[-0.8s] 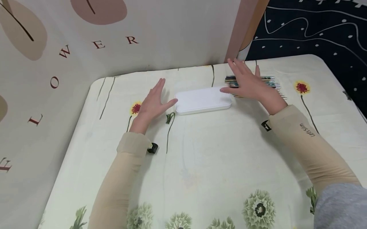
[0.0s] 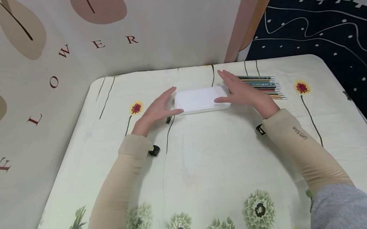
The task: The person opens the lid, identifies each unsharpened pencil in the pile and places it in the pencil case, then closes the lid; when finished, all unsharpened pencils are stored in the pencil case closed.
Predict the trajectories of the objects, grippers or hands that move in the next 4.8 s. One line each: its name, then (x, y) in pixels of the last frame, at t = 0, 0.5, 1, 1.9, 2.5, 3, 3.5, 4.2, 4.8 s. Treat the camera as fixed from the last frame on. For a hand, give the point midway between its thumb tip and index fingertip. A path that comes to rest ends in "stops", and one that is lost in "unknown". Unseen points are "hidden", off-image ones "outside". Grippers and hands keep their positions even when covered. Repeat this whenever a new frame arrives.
white plastic pencil case: (202, 100) (202, 100) (201, 100) (200, 99) (200, 99) (200, 99) (200, 98) (200, 98) (199, 91)
right hand: (212, 85) (209, 90) (208, 97) (210, 97) (210, 97) (210, 97) (210, 94) (211, 86) (212, 68)

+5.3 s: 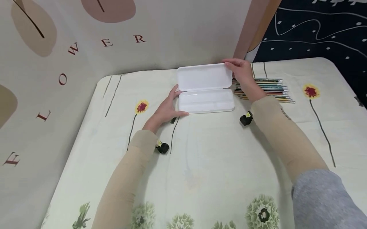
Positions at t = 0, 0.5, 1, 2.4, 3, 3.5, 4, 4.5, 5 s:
right hand: (219, 61) (222, 60) (243, 56) (281, 70) (278, 80) stops

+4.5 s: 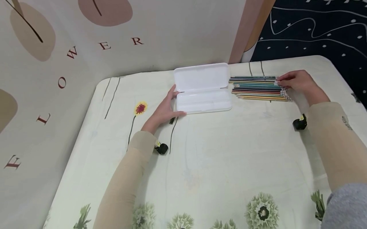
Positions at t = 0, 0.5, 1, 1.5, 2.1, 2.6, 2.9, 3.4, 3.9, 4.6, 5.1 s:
dark blue unsharpened pencil: (255, 80) (255, 80) (254, 80) (255, 79) (258, 77) (259, 71) (260, 68) (257, 62) (253, 55) (241, 61) (233, 69)
right hand: (274, 80) (275, 81) (271, 80) (278, 75) (281, 71) (284, 66) (285, 62) (284, 57) (281, 52) (267, 57) (257, 63)

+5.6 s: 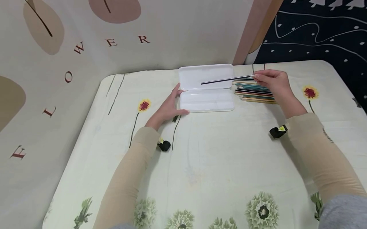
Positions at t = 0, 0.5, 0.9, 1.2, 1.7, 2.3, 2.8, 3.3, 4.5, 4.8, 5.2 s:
dark blue unsharpened pencil: (228, 80) (219, 90) (216, 94) (214, 96) (209, 99) (205, 99) stops
right hand: (250, 72) (239, 81) (232, 86) (229, 90) (227, 91) (235, 82) (251, 72) (267, 71) (275, 80) (271, 83) (274, 84)

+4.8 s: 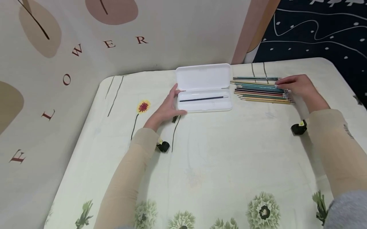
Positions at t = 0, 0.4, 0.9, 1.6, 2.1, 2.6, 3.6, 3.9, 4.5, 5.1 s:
yellow unsharpened pencil: (254, 81) (254, 82) (255, 81) (258, 78) (260, 72) (262, 65) (244, 72) (235, 78) (222, 84) (214, 89)
right hand: (271, 82) (273, 83) (273, 81) (281, 73) (284, 67) (288, 62) (267, 67) (257, 70) (241, 75) (231, 79)

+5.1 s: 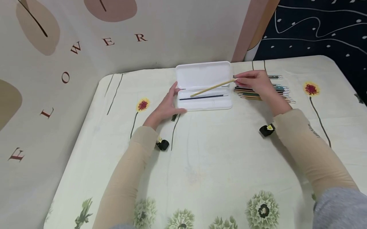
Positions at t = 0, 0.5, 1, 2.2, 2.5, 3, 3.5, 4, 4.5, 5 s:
yellow unsharpened pencil: (214, 88) (208, 91) (205, 92) stops
right hand: (231, 77) (225, 83) (223, 84) (237, 76) (246, 69) (270, 63) (281, 68) (279, 74) (276, 79) (276, 78)

